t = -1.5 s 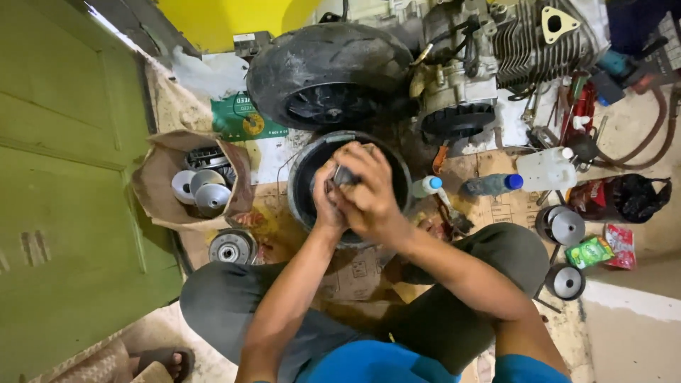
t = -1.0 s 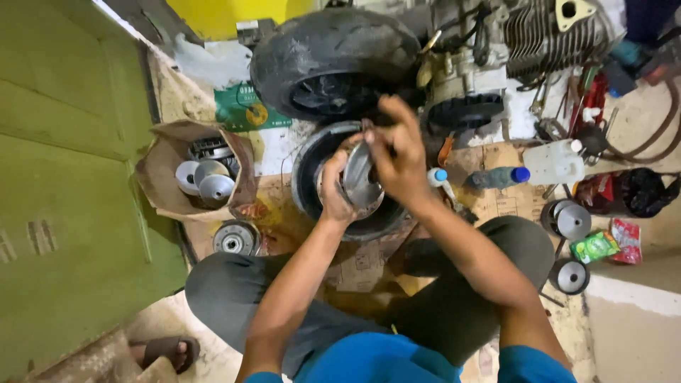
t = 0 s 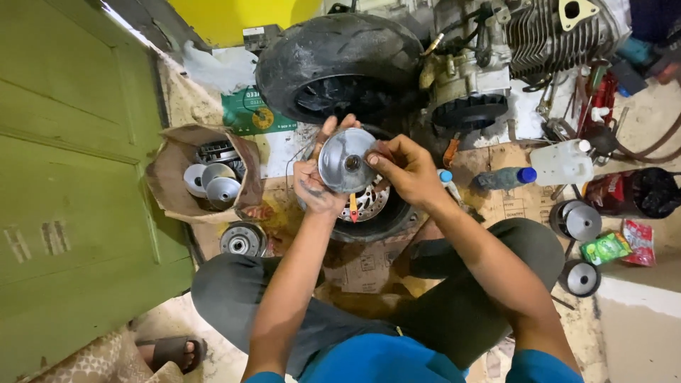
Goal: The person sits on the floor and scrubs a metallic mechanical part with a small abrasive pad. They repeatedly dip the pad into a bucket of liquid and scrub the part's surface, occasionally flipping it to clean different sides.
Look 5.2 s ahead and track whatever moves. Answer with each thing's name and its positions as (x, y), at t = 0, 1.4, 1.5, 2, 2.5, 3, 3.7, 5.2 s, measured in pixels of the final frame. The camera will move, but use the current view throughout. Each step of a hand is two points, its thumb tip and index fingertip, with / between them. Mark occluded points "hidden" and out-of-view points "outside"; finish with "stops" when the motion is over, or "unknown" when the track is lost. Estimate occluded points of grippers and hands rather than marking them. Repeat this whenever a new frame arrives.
round silver metal pulley: (348, 161) (357, 169) (357, 170) (356, 170) (351, 173) (360, 169) (351, 169) (351, 176)
small brown abrasive pad: (378, 152) (357, 170) (364, 145) (359, 171) (346, 178) (368, 133) (346, 177) (348, 189)
left hand: (310, 158)/(330, 119) (338, 154)/(358, 145) (343, 145)/(361, 122) (339, 141)/(361, 141) (345, 140)/(362, 141) (345, 133)/(361, 126) (334, 153)/(351, 153) (348, 146)/(361, 134)
right hand: (370, 160)/(382, 159) (343, 169)/(359, 170) (362, 143)/(379, 149) (349, 167)/(364, 166) (340, 176)/(346, 176) (368, 136)/(381, 142) (341, 181)/(346, 177) (343, 184)/(351, 183)

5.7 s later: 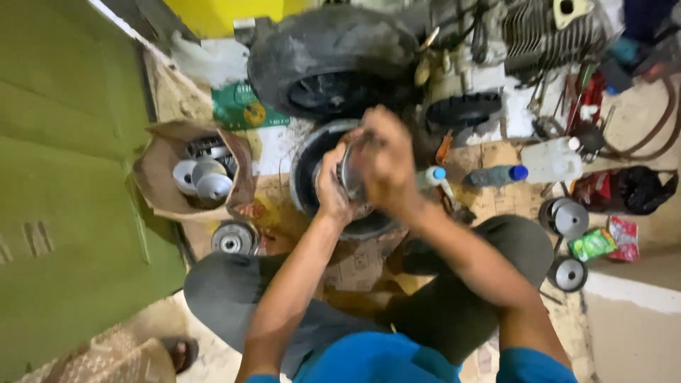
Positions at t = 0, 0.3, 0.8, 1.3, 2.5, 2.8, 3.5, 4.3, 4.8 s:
small brown abrasive pad: (361, 155) (378, 123) (388, 134) (397, 130) (377, 150) (381, 150) (366, 132) (352, 170) (344, 187)
left hand: (342, 135)/(356, 127) (347, 150)/(366, 132) (336, 147)/(364, 129) (336, 146)/(363, 127) (339, 148)/(363, 126) (340, 147)/(368, 124) (338, 129)/(364, 127) (339, 142)/(358, 137) (336, 140)/(360, 124)
right hand: (357, 151)/(359, 148) (376, 127)/(383, 127) (390, 143)/(390, 120) (399, 142)/(400, 143) (375, 159)/(377, 157) (369, 153)/(387, 157) (365, 136)/(383, 146) (343, 173)/(356, 176) (335, 184)/(349, 190)

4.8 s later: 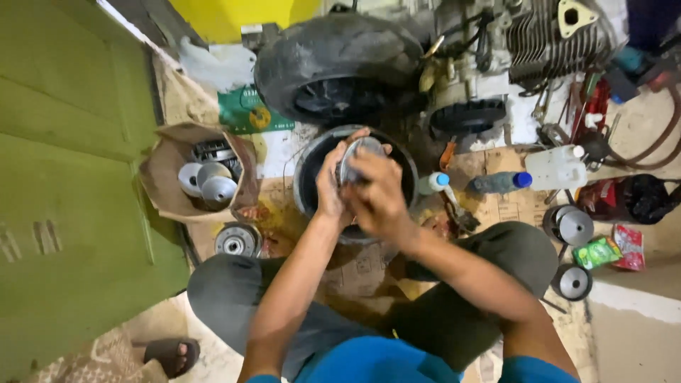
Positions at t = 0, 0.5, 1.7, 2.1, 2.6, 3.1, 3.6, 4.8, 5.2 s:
small brown abrasive pad: (349, 191) hidden (354, 193) (360, 167) (360, 174) (352, 185) (366, 158) (348, 184) (362, 168)
left hand: (342, 144)/(366, 129) (329, 141)/(347, 125) (322, 142)/(342, 126) (343, 142)/(358, 154) (340, 142)/(363, 146) (348, 148)/(368, 133) (342, 153)/(360, 134) (348, 142)/(367, 138) (333, 141)/(356, 138)
right hand: (341, 188)/(353, 195) (348, 178)/(359, 182) (344, 191)/(360, 192) (352, 167)/(366, 165) (349, 171)/(361, 171) (344, 184)/(356, 188) (359, 156)/(375, 168) (342, 183)/(353, 187) (349, 165)/(362, 166)

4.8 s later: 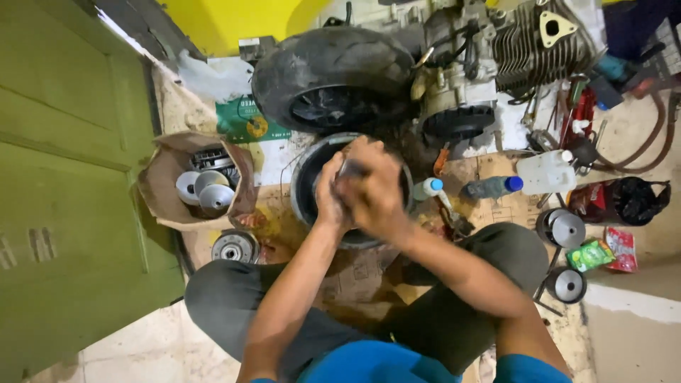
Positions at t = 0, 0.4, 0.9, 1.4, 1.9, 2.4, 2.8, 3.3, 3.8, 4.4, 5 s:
small brown abrasive pad: (344, 186) (357, 171) (339, 189) (358, 176) (366, 143) (357, 157) (363, 157) (365, 148) (342, 194) (347, 185) (352, 176)
left hand: (343, 146)/(362, 143) (329, 146)/(351, 143) (330, 146)/(357, 135) (337, 155)/(355, 147) (335, 155)/(351, 138) (339, 158)/(353, 139) (338, 162)/(353, 141) (338, 159)/(353, 139) (331, 163)/(351, 140) (330, 164)/(348, 149) (329, 161)/(345, 142)
right hand: (338, 185)/(349, 190) (345, 169)/(357, 169) (331, 189)/(345, 190) (346, 178)/(355, 181) (362, 142)/(376, 153) (354, 154)/(365, 160) (359, 156)/(367, 164) (359, 145)/(370, 153) (336, 198)/(344, 195) (338, 182)/(344, 182) (339, 176)/(352, 177)

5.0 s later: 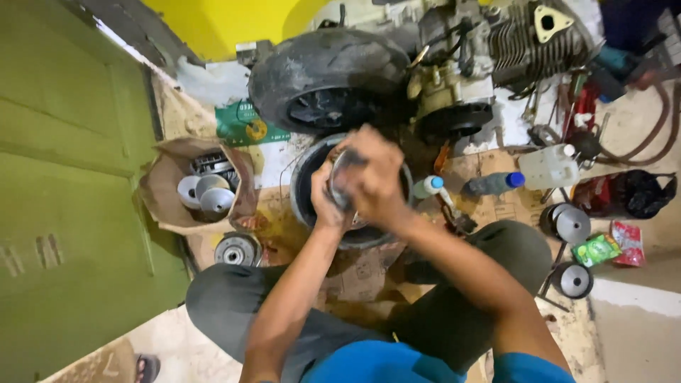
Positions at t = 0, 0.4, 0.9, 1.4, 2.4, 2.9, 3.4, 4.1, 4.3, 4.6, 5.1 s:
small brown abrasive pad: (346, 178) (362, 141) (345, 181) (342, 184) (343, 192) (339, 193) (357, 151) (337, 186) (340, 190) (341, 194) (350, 174)
left hand: (325, 163)/(340, 143) (332, 166)/(345, 141) (329, 165)/(344, 148) (335, 168)/(344, 168) (333, 172)/(343, 159) (333, 162)/(350, 140) (328, 168)/(342, 146) (323, 164)/(341, 154) (328, 164)/(344, 145) (334, 155)/(351, 133) (330, 166)/(349, 146)
right hand: (333, 178)/(347, 179) (358, 143)/(371, 150) (333, 180)/(342, 178) (334, 179)/(339, 178) (339, 194)/(346, 195) (331, 191)/(342, 192) (355, 152)/(361, 156) (327, 182)/(335, 177) (330, 180)/(339, 179) (333, 192)/(342, 192) (343, 174)/(353, 174)

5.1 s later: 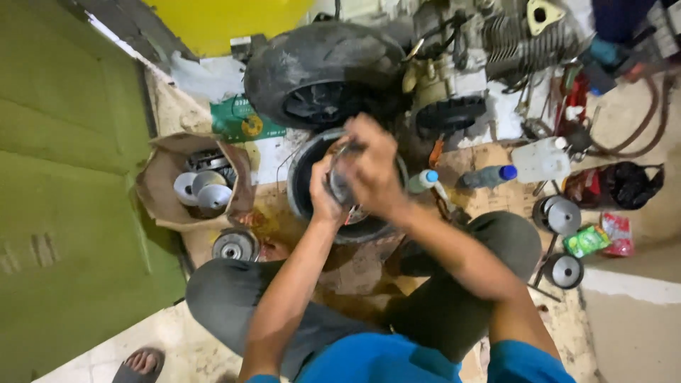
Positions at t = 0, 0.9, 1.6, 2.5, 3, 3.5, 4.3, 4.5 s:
small brown abrasive pad: (345, 165) (334, 186) (374, 120) (372, 145) (326, 179) (329, 189) (330, 188) (342, 170)
left hand: (325, 158)/(343, 139) (323, 149)/(348, 133) (326, 161)/(348, 138) (298, 154)/(334, 132) (317, 160)/(338, 159) (321, 148)/(344, 144) (321, 149)/(339, 144) (323, 154)/(338, 154)
right hand: (339, 165)/(348, 165) (325, 189)/(338, 184) (373, 126)/(380, 127) (371, 143)/(374, 141) (334, 175)/(342, 174) (321, 192)/(332, 188) (323, 190)/(332, 186) (337, 176)/(345, 176)

